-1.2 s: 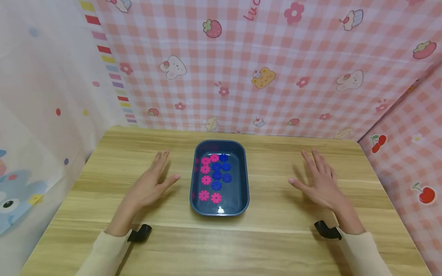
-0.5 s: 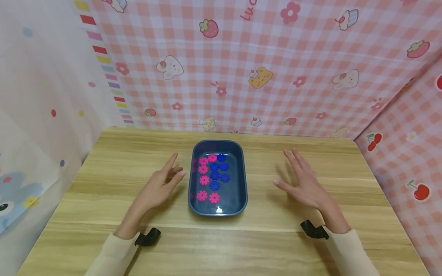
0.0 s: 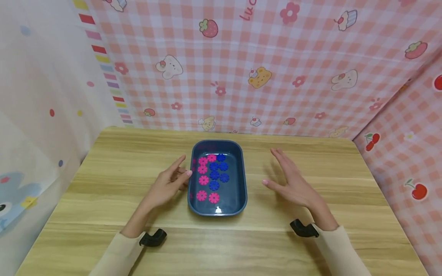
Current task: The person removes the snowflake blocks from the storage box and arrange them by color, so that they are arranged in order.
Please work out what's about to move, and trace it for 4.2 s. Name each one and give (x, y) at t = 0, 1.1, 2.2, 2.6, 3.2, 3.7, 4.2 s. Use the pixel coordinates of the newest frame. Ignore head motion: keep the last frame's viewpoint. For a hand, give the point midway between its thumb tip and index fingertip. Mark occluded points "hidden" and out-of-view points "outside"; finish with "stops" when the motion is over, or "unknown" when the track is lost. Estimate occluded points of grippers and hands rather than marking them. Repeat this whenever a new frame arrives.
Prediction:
right hand: (264, 164) (238, 159) (221, 164) (219, 170) (221, 176) stops

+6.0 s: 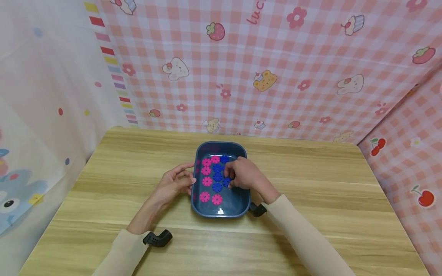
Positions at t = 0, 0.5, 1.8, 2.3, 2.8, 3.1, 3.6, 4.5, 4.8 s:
blue snowflake block: (227, 182) (225, 179) (264, 158) (269, 162) stops
right hand: (227, 180) (226, 176) (263, 156) (271, 160) (271, 163) (272, 164) (271, 160) (263, 153) (255, 154)

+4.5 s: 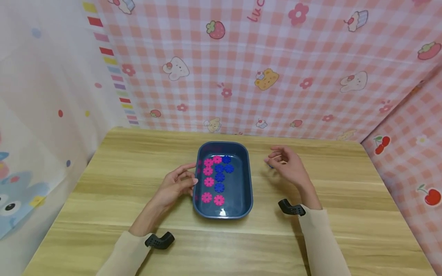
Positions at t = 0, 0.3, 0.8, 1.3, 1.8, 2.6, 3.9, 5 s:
blue snowflake block: (229, 169) (229, 169) (229, 169) (229, 169) (229, 169) (228, 168) (224, 170) (241, 161)
right hand: (265, 153) (257, 153) (239, 155) (229, 158) (226, 162) (224, 165) (227, 167) (243, 160)

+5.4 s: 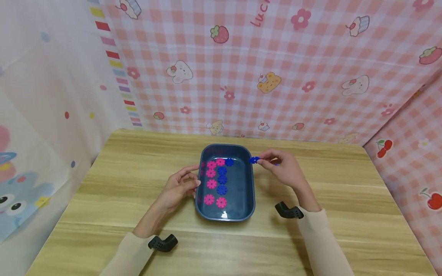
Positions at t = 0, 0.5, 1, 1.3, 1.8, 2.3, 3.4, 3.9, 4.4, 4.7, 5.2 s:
blue snowflake block: (254, 159) (274, 156) (283, 162) (286, 166) (287, 167) (287, 169) hidden hidden (286, 169) stops
right hand: (255, 159) (274, 156) (284, 162) (286, 165) (288, 169) (288, 169) (269, 154) (248, 151) (234, 152) (229, 154) (225, 158)

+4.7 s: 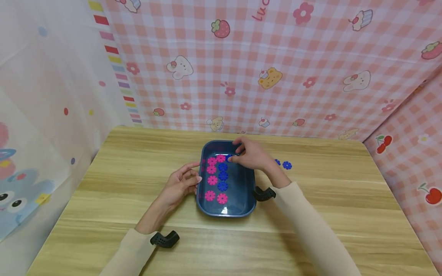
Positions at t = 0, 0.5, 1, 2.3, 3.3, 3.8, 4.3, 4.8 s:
blue snowflake block: (229, 158) (229, 158) (229, 158) (228, 159) (233, 156) (245, 156) (262, 154) (279, 154)
right hand: (230, 151) (226, 154) (223, 154) (228, 157) (235, 155) (247, 155) (262, 152) (278, 151)

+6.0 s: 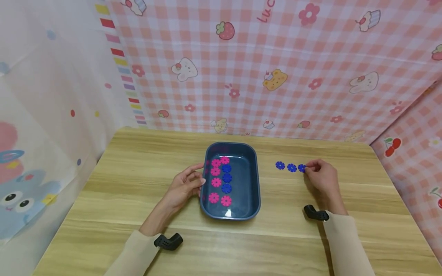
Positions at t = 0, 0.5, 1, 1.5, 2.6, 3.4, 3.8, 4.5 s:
right hand: (302, 166) (302, 162) (291, 158) (272, 157) (235, 165) (225, 174) (223, 179) (223, 184)

